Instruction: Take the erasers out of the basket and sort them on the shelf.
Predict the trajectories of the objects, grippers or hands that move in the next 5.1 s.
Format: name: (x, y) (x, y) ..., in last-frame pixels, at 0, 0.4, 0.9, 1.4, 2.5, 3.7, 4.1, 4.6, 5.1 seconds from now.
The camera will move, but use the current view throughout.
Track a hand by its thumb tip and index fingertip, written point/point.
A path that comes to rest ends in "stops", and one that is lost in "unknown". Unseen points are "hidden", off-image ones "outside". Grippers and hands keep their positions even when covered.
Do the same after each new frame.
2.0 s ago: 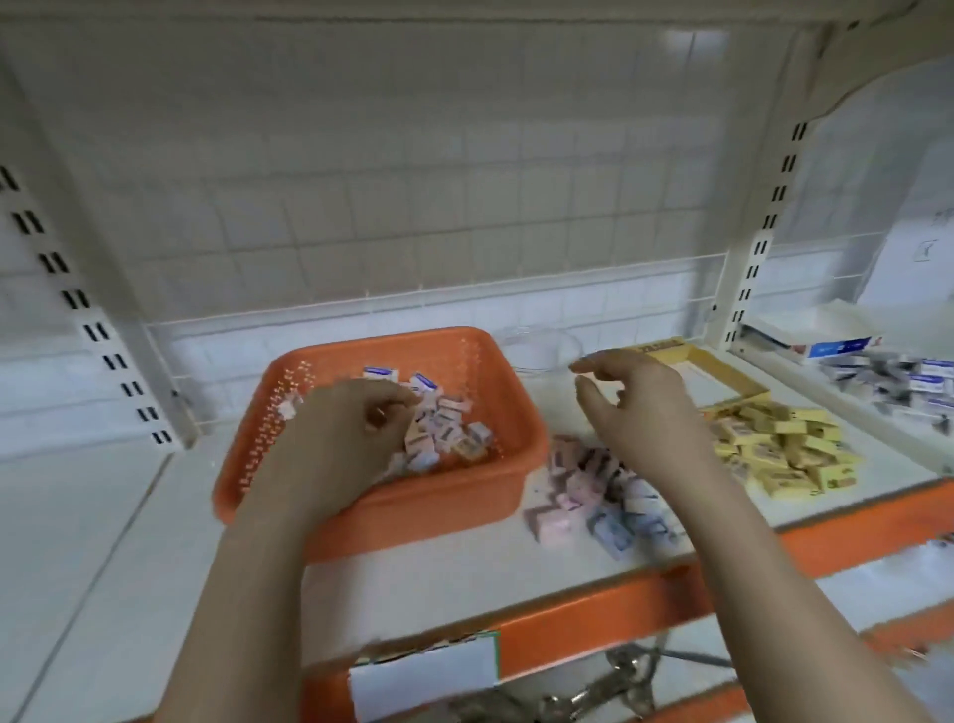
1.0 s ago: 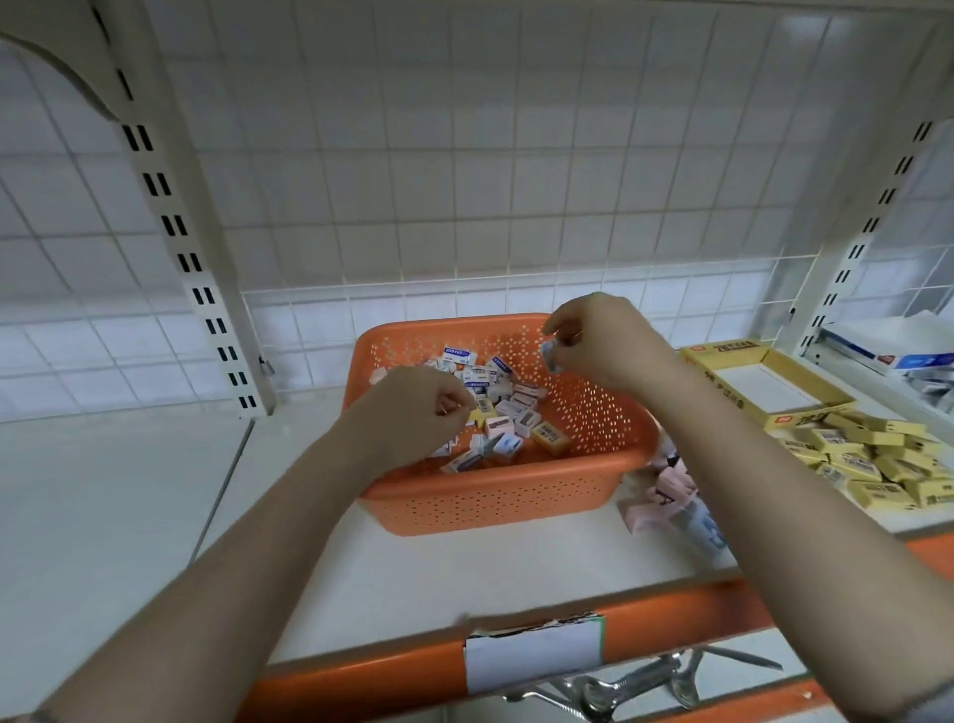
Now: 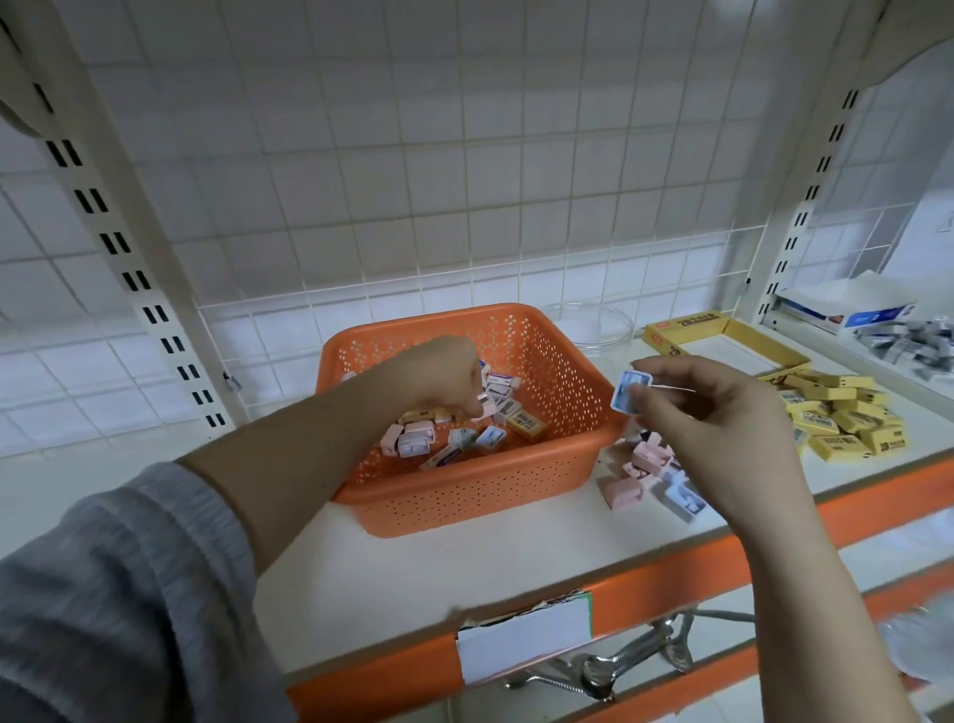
blue pencil sharpener: (630, 392) (753, 365) (661, 366) hidden hidden hidden hidden hidden hidden
pink pencil sharpener: (486, 407) (551, 345) (651, 383) (670, 480) (658, 519) stops
pale grey pencil sharpener: hidden hidden hidden hidden hidden (694, 365) (725, 398) (712, 410) hidden
blue pencil sharpener: (489, 438) (489, 438) (489, 438) (489, 438) (489, 438) (515, 375) (657, 387) (669, 480) hidden
left hand: (476, 411)/(474, 398) (556, 350)/(553, 331) (667, 381)/(634, 347) (684, 482)/(665, 442) (422, 372)/(430, 379) (527, 386)/(515, 378) (709, 394)/(694, 350) (708, 483)/(691, 446) (658, 422)/(652, 406)
right hand: (636, 387)/(628, 368) (749, 357)/(751, 345) (667, 360)/(655, 363) (651, 361)/(646, 373) (486, 408)/(507, 382) (706, 354)/(697, 354) (718, 406)/(715, 390) (721, 400)/(698, 381) (687, 339)/(665, 333)

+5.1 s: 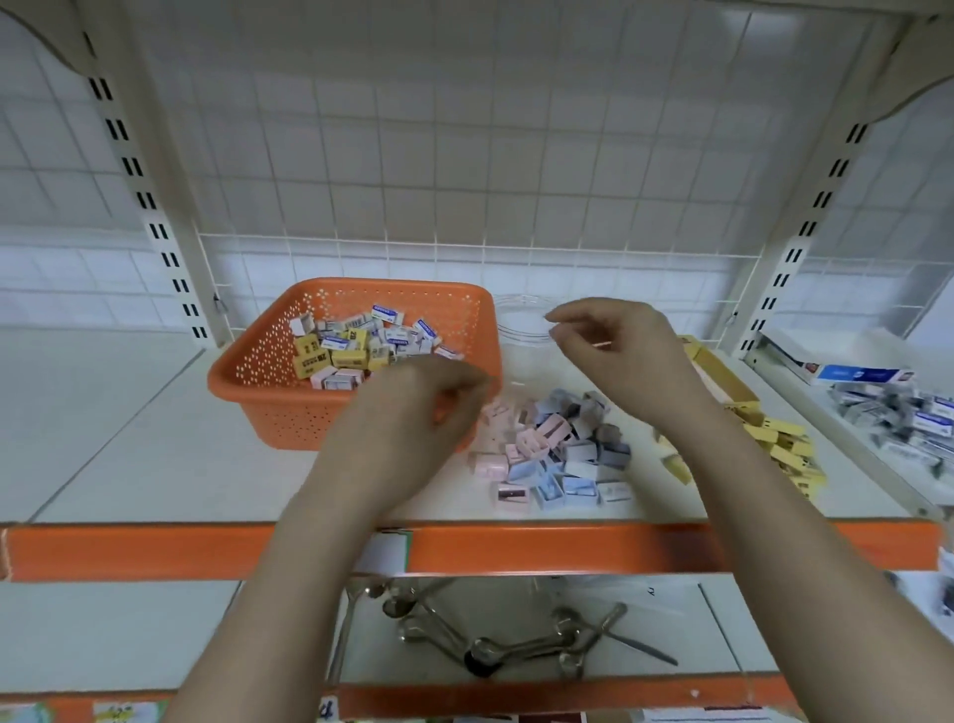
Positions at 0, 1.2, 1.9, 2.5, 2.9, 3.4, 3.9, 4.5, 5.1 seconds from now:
yellow eraser: hidden (471, 303) (580, 351) (747, 438) (823, 481) hidden hidden hidden hidden
white and blue eraser: hidden (386, 387) (424, 290) hidden hidden hidden outside hidden hidden
left hand: (484, 387)/(495, 377) (384, 395)/(377, 390) (444, 265)/(446, 264) (579, 381)/(591, 374) (730, 415)/(746, 407) (947, 364)/outside outside (787, 336)/(802, 341) (312, 318)/(329, 315)
right hand: (558, 328)/(540, 319) (467, 301)/(479, 288) (580, 348)/(584, 328) (741, 443)/(752, 419) (831, 493)/(818, 465) outside outside (935, 423)/(909, 409) (455, 270)/(445, 278)

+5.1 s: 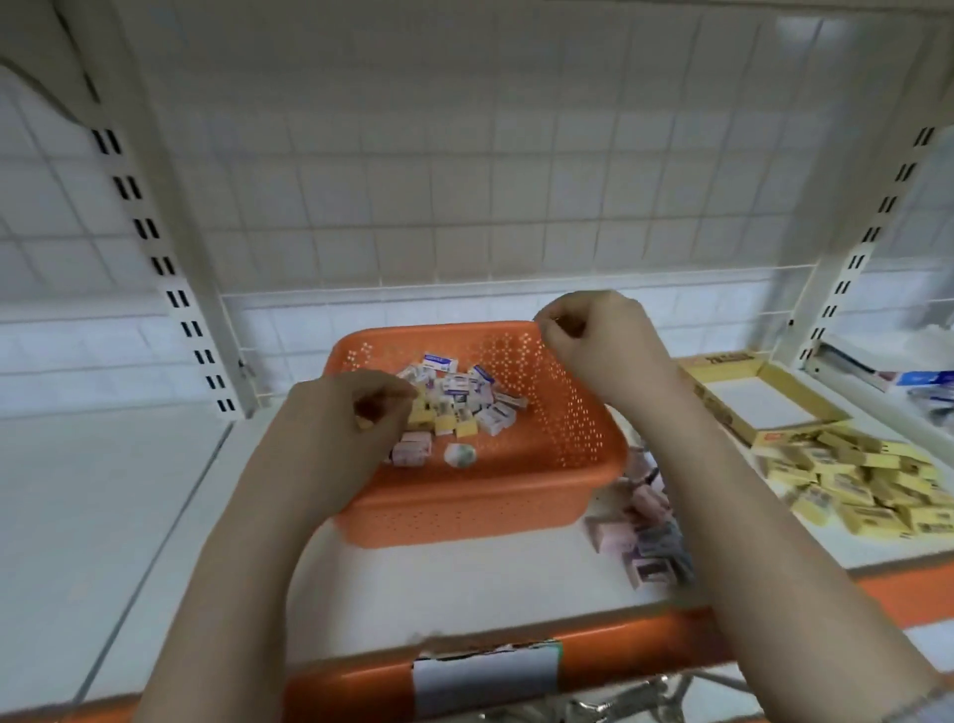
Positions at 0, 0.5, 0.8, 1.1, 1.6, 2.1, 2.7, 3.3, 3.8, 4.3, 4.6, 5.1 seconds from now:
white and blue eraser: hidden hidden (493, 355) (536, 328) (595, 368) (777, 385) outside outside hidden hidden hidden hidden
yellow eraser: hidden hidden hidden hidden hidden (600, 389) outside (876, 490) hidden hidden hidden hidden
left hand: (404, 396)/(423, 391) (363, 402)/(384, 396) (375, 389)/(393, 383) (436, 407)/(434, 391) (433, 393)/(423, 403) (590, 365)/(593, 372) outside (873, 462)/(850, 455) (827, 412)/(825, 412) (482, 392)/(499, 391) (410, 390)/(425, 394) (450, 368)/(450, 380)
right hand: (549, 319)/(534, 328) (514, 403)/(507, 378) (490, 352)/(513, 351) (530, 345)/(534, 340) (584, 390)/(588, 377) (763, 398)/(767, 382) outside outside outside (533, 351)/(528, 359) (506, 417)/(488, 401) (513, 370)/(518, 348)

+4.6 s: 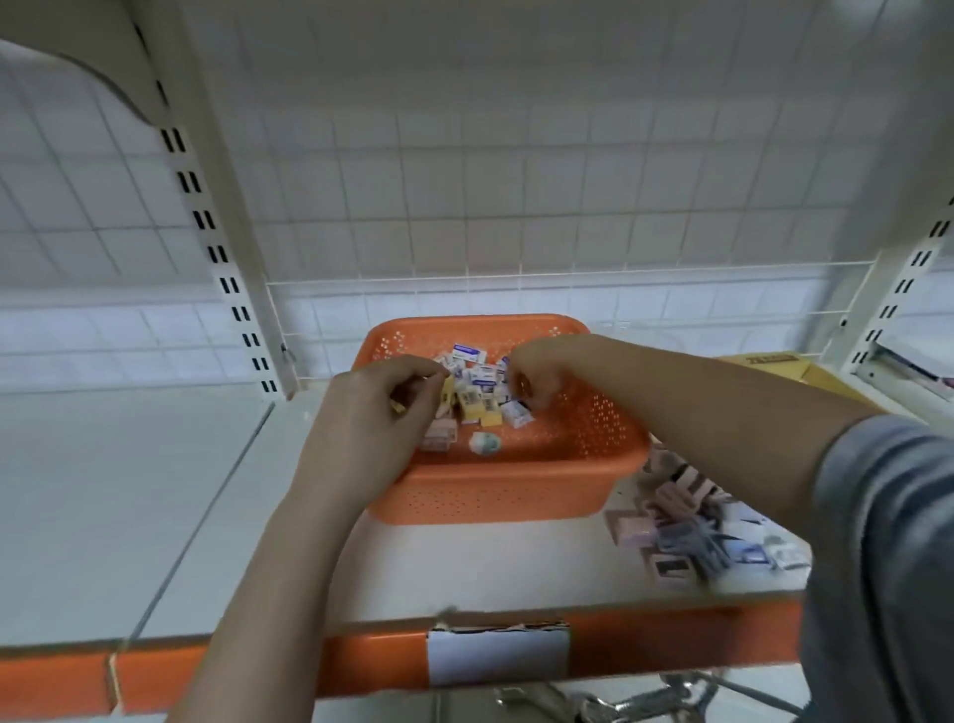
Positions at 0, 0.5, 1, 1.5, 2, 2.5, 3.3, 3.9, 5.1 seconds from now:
pale grey pencil sharpener: hidden (546, 350) (655, 389) (734, 382) (766, 490) (750, 506) (769, 511) stops
pale blue pencil sharpener: (517, 414) (517, 414) (516, 414) (570, 347) (715, 459) (710, 509) hidden hidden hidden
pink pencil sharpener: hidden hidden hidden hidden hidden hidden hidden (445, 425) (563, 359)
left hand: (436, 375)/(450, 378) (477, 357)/(477, 368) (511, 425)/(532, 406) (587, 348)/(588, 344) (744, 477)/(728, 421) (724, 522)/(710, 473) (598, 448)/(610, 434) (384, 437)/(412, 424) (423, 400)/(448, 401)
right hand: (532, 409)/(515, 393) (540, 362)/(545, 340) (649, 411)/(663, 386) (727, 391)/(740, 371) (786, 506)/(796, 472) (838, 522)/(826, 509) (680, 389)/(664, 400) (454, 443)/(432, 408) (555, 352)/(551, 358)

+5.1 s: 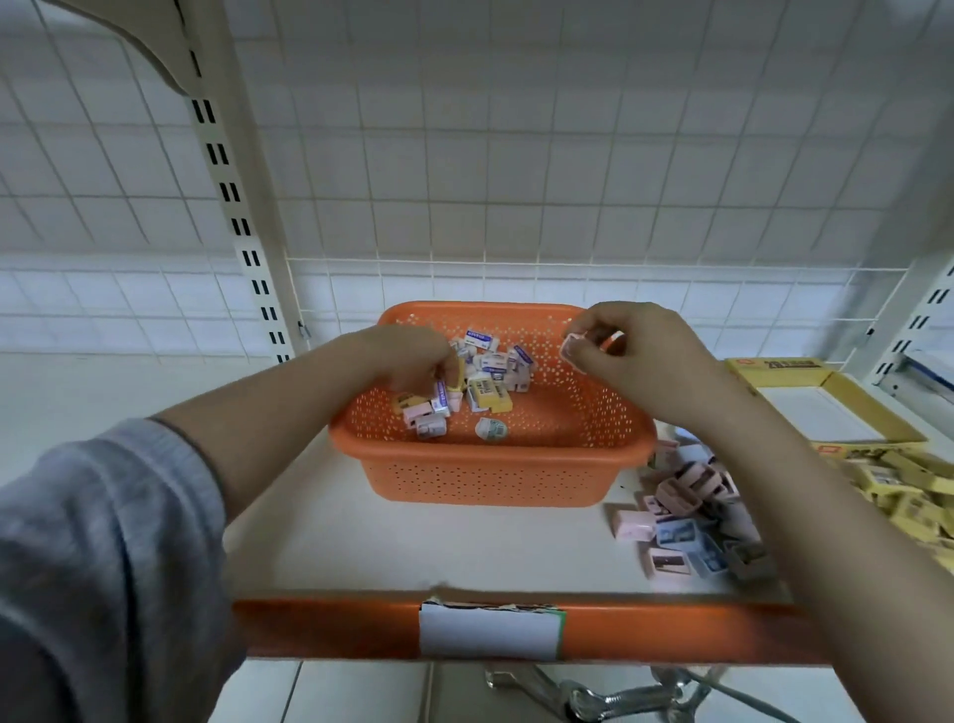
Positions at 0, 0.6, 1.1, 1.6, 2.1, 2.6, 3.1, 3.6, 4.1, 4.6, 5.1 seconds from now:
pink pencil sharpener: (574, 349) (688, 373) (759, 478) (737, 514) hidden hidden hidden hidden hidden hidden hidden
white and blue eraser: (441, 397) (503, 355) (616, 394) (626, 388) outside outside outside hidden hidden hidden hidden
left hand: (433, 383)/(457, 385) (512, 362)/(509, 350) (621, 392)/(629, 381) (638, 394)/(652, 381) outside outside outside outside (441, 363)/(458, 357) (410, 364)/(432, 367) (468, 361)/(448, 359)
right hand: (566, 341)/(562, 347) (674, 370)/(671, 348) (737, 489)/(758, 465) (720, 522)/(736, 473) outside outside outside outside (544, 315)/(533, 318) (468, 404)/(499, 399) (567, 312)/(571, 307)

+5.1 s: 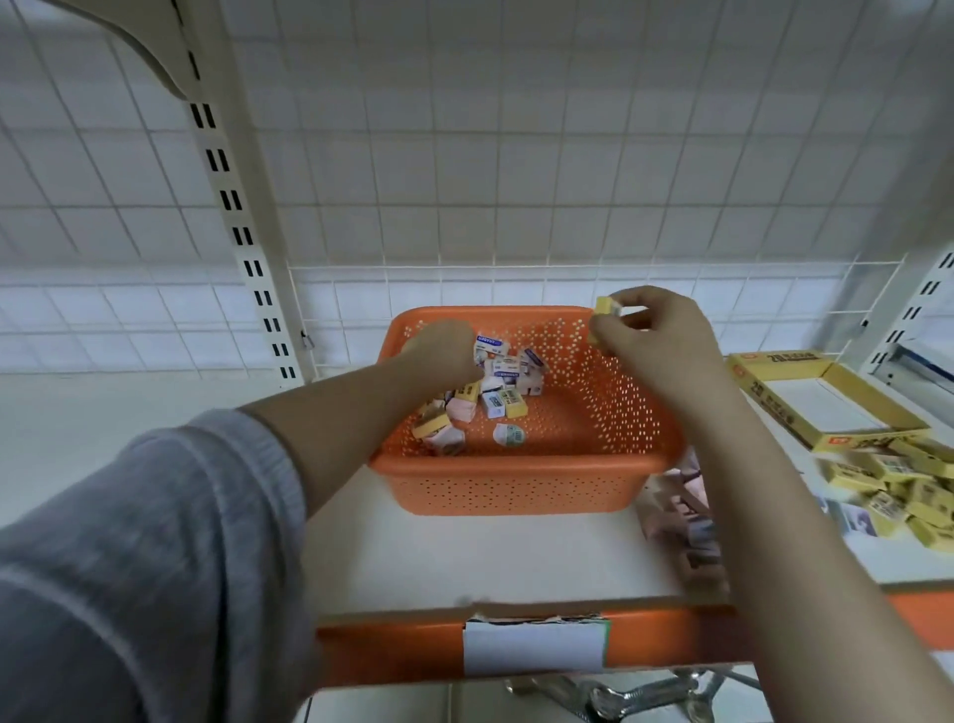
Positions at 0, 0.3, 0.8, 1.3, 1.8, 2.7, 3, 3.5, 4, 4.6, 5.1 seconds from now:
yellow eraser: (605, 316) (674, 350) outside outside hidden hidden hidden hidden hidden hidden hidden
yellow eraser: hidden hidden (733, 353) outside (929, 463) hidden hidden hidden hidden hidden hidden
yellow eraser: (514, 402) (514, 402) (514, 402) (514, 402) (514, 402) (514, 402) (514, 402) (515, 406) (571, 328) (704, 368) outside
yellow eraser: hidden hidden hidden hidden hidden hidden hidden hidden hidden (497, 365) (829, 442)
left hand: (482, 367)/(462, 365) (493, 390)/(473, 375) (751, 350)/(742, 305) outside/(944, 433) outside/(913, 419) (724, 393)/(724, 375) (483, 360)/(488, 348) (427, 366)/(440, 359) (436, 421)/(459, 400) (493, 374)/(514, 347) (876, 456)/(871, 394)
right hand: (592, 316)/(593, 310) (666, 342)/(669, 329) outside outside outside (917, 377)/(884, 367) (596, 334)/(581, 333) (502, 409)/(524, 395) (566, 325)/(570, 317) (709, 384)/(715, 342) outside

